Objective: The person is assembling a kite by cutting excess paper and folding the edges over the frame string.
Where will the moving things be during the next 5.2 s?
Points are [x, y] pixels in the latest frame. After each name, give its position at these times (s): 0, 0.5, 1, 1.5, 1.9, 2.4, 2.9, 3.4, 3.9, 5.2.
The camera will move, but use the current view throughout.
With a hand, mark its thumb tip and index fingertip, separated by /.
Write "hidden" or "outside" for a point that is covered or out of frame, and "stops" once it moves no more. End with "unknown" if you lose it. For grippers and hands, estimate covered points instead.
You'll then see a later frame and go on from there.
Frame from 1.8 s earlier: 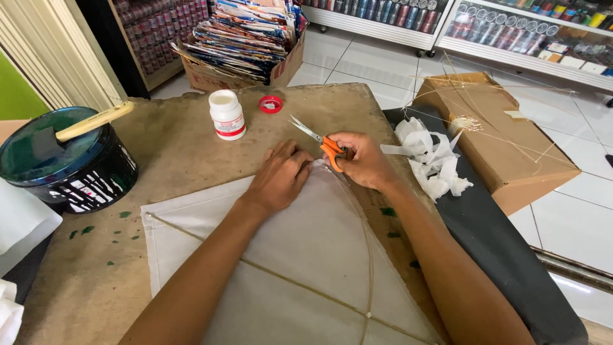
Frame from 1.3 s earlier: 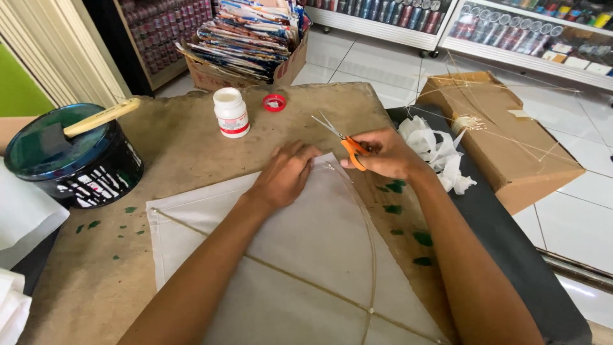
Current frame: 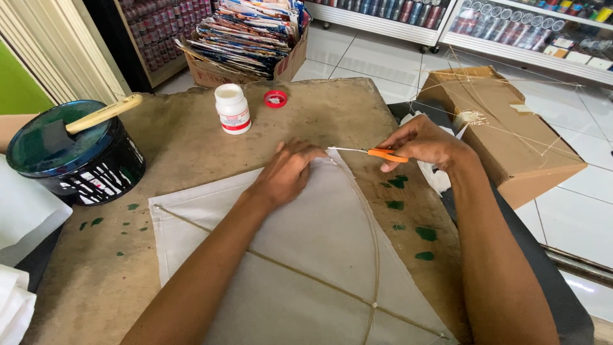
orange-handled scissors: [377, 153] [378, 154] [389, 147] [386, 140] [384, 139] [389, 153] [387, 159] [399, 159] [393, 158] [393, 152]
left hand: [306, 161]/[326, 161] [313, 158]/[325, 160] [325, 148]/[330, 143] [335, 150]/[339, 147] [336, 148]/[339, 147] [336, 164]/[337, 163] [330, 162]/[336, 161] [324, 167]/[331, 163] [332, 153]/[336, 157] [336, 160]/[339, 160]
right hand: [380, 174]/[375, 150] [384, 176]/[376, 154] [398, 165]/[385, 145] [399, 155]/[380, 141] [399, 153]/[379, 139] [406, 166]/[383, 154] [403, 171]/[379, 160] [417, 174]/[401, 165] [410, 172]/[392, 162] [404, 168]/[385, 153]

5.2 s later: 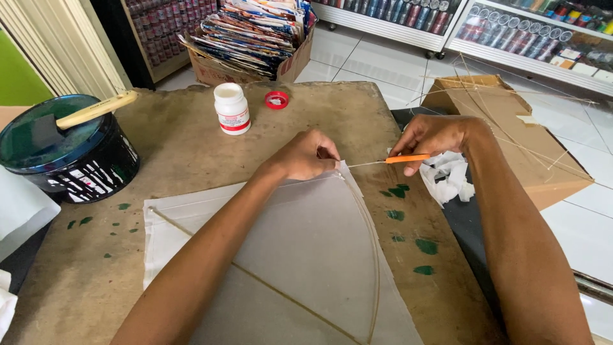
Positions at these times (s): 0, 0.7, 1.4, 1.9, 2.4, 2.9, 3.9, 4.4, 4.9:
orange-handled scissors: [395, 159] [386, 156] [383, 154] [381, 153] [380, 155] [381, 155] [390, 167] [392, 167] [404, 166]
right hand: [406, 176]/[387, 160] [400, 171]/[380, 154] [398, 168]/[376, 156] [396, 172]/[374, 160] [394, 173]/[372, 160] [395, 171]/[374, 159] [408, 184]/[391, 161] [404, 183]/[391, 159] [416, 183]/[401, 167]

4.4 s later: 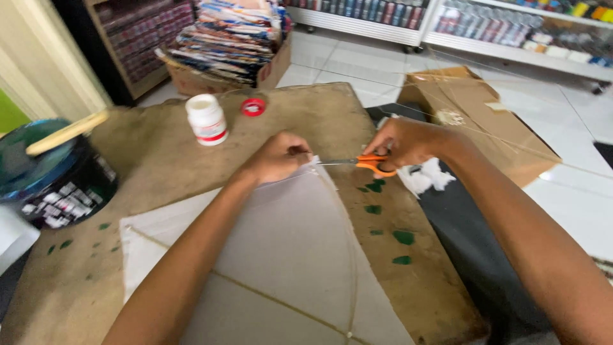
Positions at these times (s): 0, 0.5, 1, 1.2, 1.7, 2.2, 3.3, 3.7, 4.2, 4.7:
orange-handled scissors: [366, 162] [376, 160] [376, 151] [370, 148] [349, 142] [350, 140] [346, 147] [341, 150] [335, 155] [332, 157]
white paper kite with bamboo frame: [271, 270] [279, 268] [282, 268] [283, 268] [283, 270] [284, 269] [281, 269] [282, 268] [283, 266] [283, 263]
left hand: [308, 158]/[311, 160] [314, 160]/[316, 160] [318, 152]/[320, 160] [318, 152]/[321, 159] [316, 152]/[319, 158] stops
right hand: [378, 177]/[365, 155] [387, 175]/[373, 162] [385, 163]/[371, 155] [380, 159]/[366, 153] [359, 148]/[345, 145] [365, 146]/[342, 137] [360, 155]/[340, 147] [354, 159]/[335, 152] [349, 165]/[330, 156] [345, 169]/[327, 160]

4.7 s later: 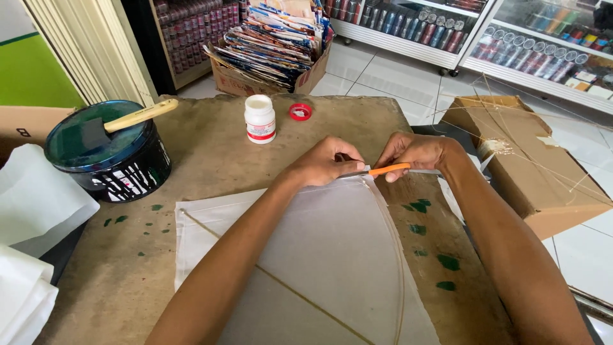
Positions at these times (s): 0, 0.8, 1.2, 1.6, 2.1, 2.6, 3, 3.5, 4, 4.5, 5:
orange-handled scissors: [377, 171] [372, 173] [362, 173] [357, 173] [353, 178] [361, 180] [360, 178] [350, 180] [348, 179] [344, 181] [340, 182]
white paper kite with bamboo frame: [319, 268] [315, 269] [314, 268] [313, 269] [310, 272] [306, 282] stops
left hand: [364, 167]/[366, 165] [363, 165]/[363, 165] [363, 164]/[364, 163] [361, 162]/[364, 162] [353, 153]/[350, 158] [299, 166]/[292, 186] [299, 166]/[283, 188] [296, 166]/[281, 189] stops
right hand: [390, 184]/[372, 173] [382, 187]/[364, 175] [372, 186]/[369, 178] [367, 187]/[368, 176] [362, 193]/[354, 181] [374, 196]/[358, 182] [373, 190]/[356, 177] [362, 194]/[343, 179] [360, 193]/[342, 178] [356, 195]/[338, 182] [351, 195]/[333, 182]

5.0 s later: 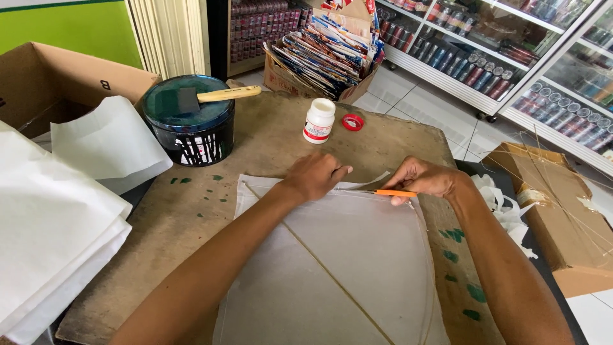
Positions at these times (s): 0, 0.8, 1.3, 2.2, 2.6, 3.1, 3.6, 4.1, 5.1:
orange-handled scissors: [384, 193] [383, 191] [379, 192] [384, 191] [381, 193] [380, 190] [375, 191] [374, 189] [369, 191]
left hand: [347, 166]/[329, 185] [348, 167]/[330, 185] [342, 163]/[326, 182] [331, 158]/[314, 176] stops
right hand: [393, 207]/[376, 191] [392, 206]/[377, 191] [387, 206]/[371, 191] [392, 205]/[377, 192] [389, 207]/[374, 194] [388, 204]/[374, 194] [383, 205]/[368, 193] [383, 204]/[369, 192] [376, 205]/[361, 192]

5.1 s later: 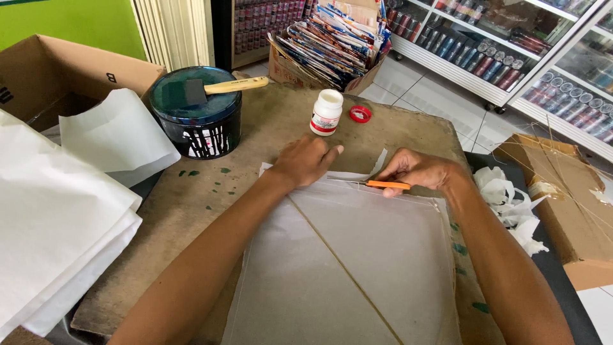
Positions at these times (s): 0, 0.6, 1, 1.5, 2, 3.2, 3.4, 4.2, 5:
white paper kite with bamboo frame: [345, 266] [349, 266] [350, 267] [352, 267] [352, 270] [354, 269] [353, 269] [357, 268] [358, 267]
left hand: [340, 149]/[322, 169] [333, 147]/[319, 166] [333, 145]/[318, 165] [334, 146]/[320, 168] [337, 148]/[322, 169] [331, 144]/[317, 166] [332, 145]/[317, 166] [319, 139]/[309, 161] [323, 138]/[313, 160]

